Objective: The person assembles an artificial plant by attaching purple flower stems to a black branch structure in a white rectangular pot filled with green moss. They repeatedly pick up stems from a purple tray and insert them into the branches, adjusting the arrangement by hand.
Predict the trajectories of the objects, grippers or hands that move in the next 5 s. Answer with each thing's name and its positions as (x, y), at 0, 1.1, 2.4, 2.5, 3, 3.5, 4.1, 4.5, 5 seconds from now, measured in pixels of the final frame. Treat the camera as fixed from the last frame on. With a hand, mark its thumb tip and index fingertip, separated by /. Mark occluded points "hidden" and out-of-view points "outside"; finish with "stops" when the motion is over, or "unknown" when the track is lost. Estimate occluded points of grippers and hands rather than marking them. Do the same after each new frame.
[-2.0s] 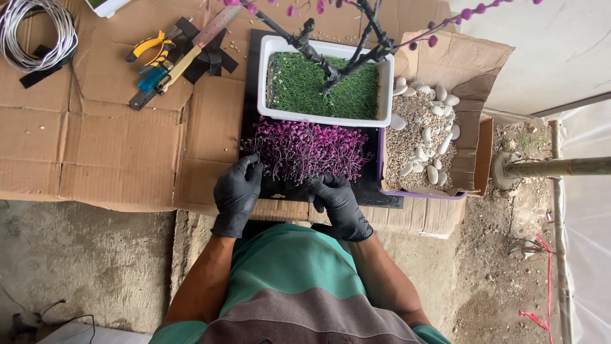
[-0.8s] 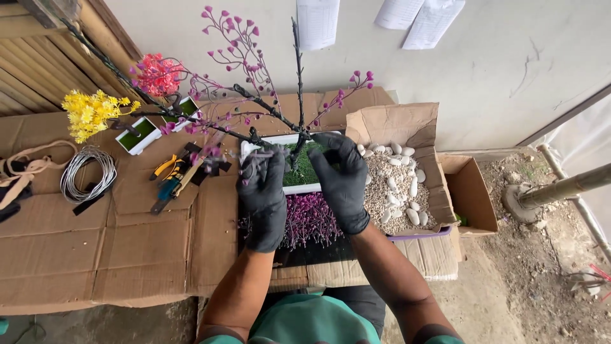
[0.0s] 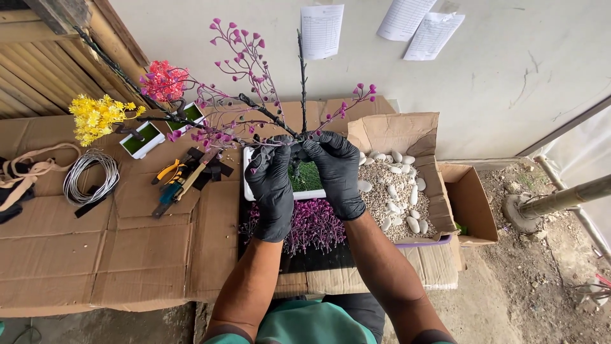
purple flower stem: (239, 141) (240, 137) (253, 136) (252, 136) (251, 153) stops
left hand: (289, 148)/(277, 143) (291, 146)/(275, 141) (303, 143)/(287, 139) (302, 143)/(288, 138) (287, 194)/(271, 174) (246, 249)/(239, 248) (248, 244)/(244, 237) (251, 249)/(239, 236) (255, 234)/(256, 234)
right hand: (302, 141)/(308, 136) (302, 138)/(310, 137) (302, 139)/(311, 139) (302, 138)/(311, 138) (322, 170)/(329, 160) (278, 270)/(280, 257) (253, 250)/(256, 245) (262, 243)/(264, 238) (272, 231)/(274, 235)

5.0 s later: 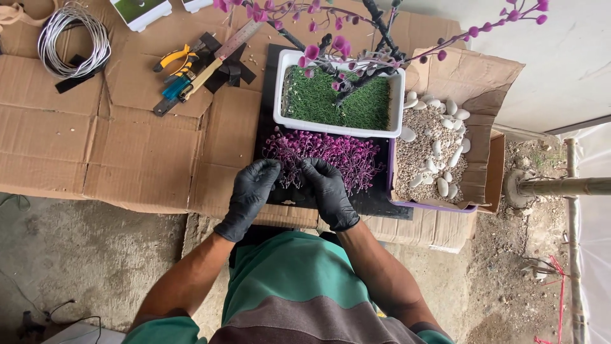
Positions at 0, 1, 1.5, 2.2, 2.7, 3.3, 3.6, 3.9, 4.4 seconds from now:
purple flower stem: (289, 167) (296, 170) (319, 163) (392, 161) (454, 150) (468, 82) (464, 80) (470, 74) (466, 77)
left hand: (281, 163)/(280, 162) (288, 170)/(286, 157) (327, 187)/(324, 184) (384, 175)/(384, 172) (381, 134)/(388, 105) (390, 88)/(397, 70) (372, 86)/(381, 70) (380, 76)/(395, 59) (380, 81)/(405, 63)
right hand: (300, 163)/(300, 167) (305, 187)/(305, 185) (326, 188)/(328, 186) (368, 171)/(376, 170) (386, 132)/(397, 132) (405, 81)/(415, 78) (403, 77)/(414, 76) (399, 77)/(411, 75) (394, 79)/(411, 75)

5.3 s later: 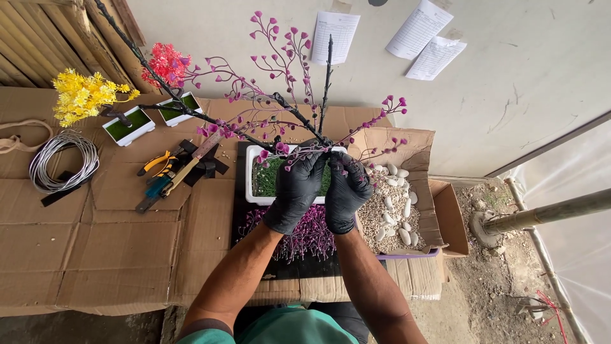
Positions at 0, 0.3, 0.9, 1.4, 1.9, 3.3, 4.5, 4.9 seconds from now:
purple flower stem: (370, 153) (369, 157) (365, 163) (365, 161) (373, 167) stops
purple flower stem: hidden hidden hidden hidden hidden (227, 224) (278, 250) (311, 249)
left hand: (326, 153)/(330, 147) (324, 152)/(327, 149) (323, 151)/(327, 148) (322, 153)/(326, 150) (311, 188)/(313, 172) (229, 251)/(225, 254) (283, 274)/(283, 266) (304, 263)/(303, 252)
right hand: (328, 156)/(338, 154) (329, 154)/(335, 153) (328, 154)/(332, 153) (326, 153)/(333, 149) (323, 196)/(322, 196) (260, 258)/(251, 239) (280, 268)/(284, 270) (307, 258)/(308, 252)

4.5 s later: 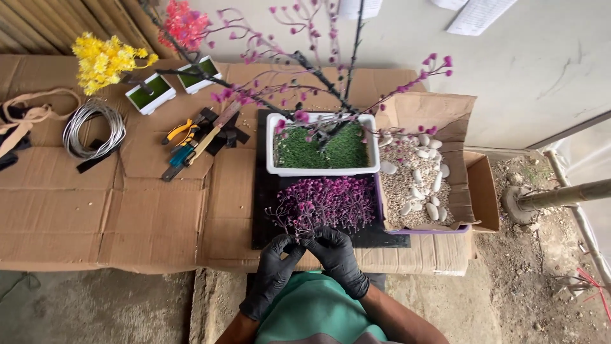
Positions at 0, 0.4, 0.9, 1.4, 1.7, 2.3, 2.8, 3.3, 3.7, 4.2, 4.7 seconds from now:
purple flower stem: (301, 222) (334, 222) (311, 212) (281, 178) (259, 130) (227, 116) (215, 148) (264, 105) (286, 99) (260, 94) (264, 95)
left hand: (305, 246)/(306, 237) (326, 235)/(326, 225) (325, 228)/(318, 210) (300, 200)/(298, 190) (280, 143)/(283, 148) (277, 118)/(272, 124) (260, 135)/(243, 130) (280, 129)/(279, 118) (299, 118)/(290, 116) (294, 107)/(287, 99) (291, 106)/(290, 102)
right hand: (303, 240)/(306, 242) (330, 231)/(331, 226) (327, 222)/(329, 222) (316, 205)/(313, 199) (312, 202)/(313, 198) (307, 179)/(310, 174) (299, 196)/(299, 192) (295, 213)/(294, 211) (300, 186)/(300, 185) (310, 129)/(313, 127) (304, 119)/(311, 112)

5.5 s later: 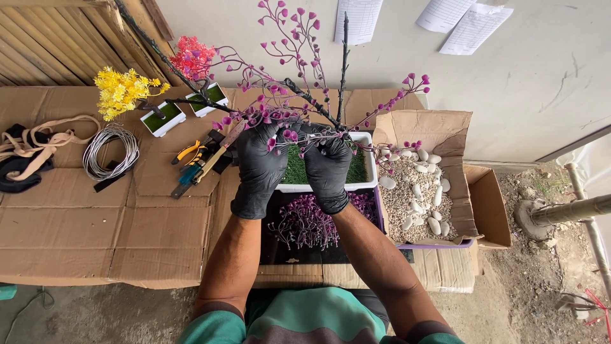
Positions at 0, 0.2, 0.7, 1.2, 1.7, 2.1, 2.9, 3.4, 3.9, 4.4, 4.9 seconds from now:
purple flower stem: (267, 113) (272, 110) (278, 113) (281, 117) (274, 119) (279, 121) (261, 123) (282, 123) (285, 124) stops
left hand: (297, 130)/(290, 120) (297, 130)/(288, 119) (289, 140)/(285, 123) (284, 135)/(279, 124) (287, 133)/(284, 121) (288, 133)/(286, 121) (274, 129)/(269, 129) (288, 143)/(271, 128) (281, 134)/(275, 119) (288, 136)/(285, 124) (291, 134)/(286, 124)

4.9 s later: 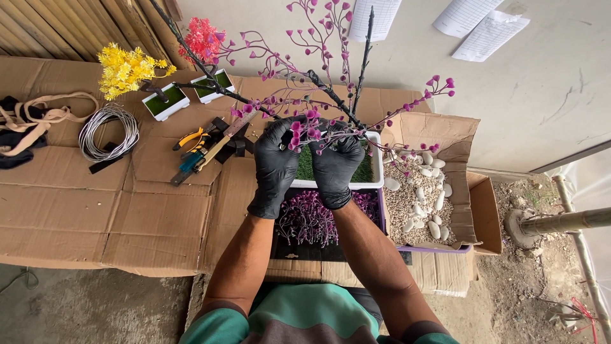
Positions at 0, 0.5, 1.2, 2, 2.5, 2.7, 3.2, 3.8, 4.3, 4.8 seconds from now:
purple flower stem: hidden hidden (287, 219) (286, 219) (289, 220) (284, 223) (266, 209) (273, 193) (285, 200) (263, 177)
left hand: (307, 131)/(304, 119) (302, 131)/(302, 119) (273, 209)/(267, 192) (281, 228)/(276, 224) (293, 233)/(288, 231) (298, 233)/(295, 233) (271, 223)/(267, 228) (284, 213)/(282, 211) (298, 227)/(297, 217) (302, 195)/(289, 189)
right hand: (308, 135)/(321, 133) (307, 157)/(316, 159) (326, 246)/(330, 236) (289, 240)/(294, 240) (294, 240)/(294, 240) (293, 240)/(294, 237) (304, 240)/(307, 226) (298, 224)/(300, 218) (298, 222)/(302, 218) (301, 196)/(301, 194)

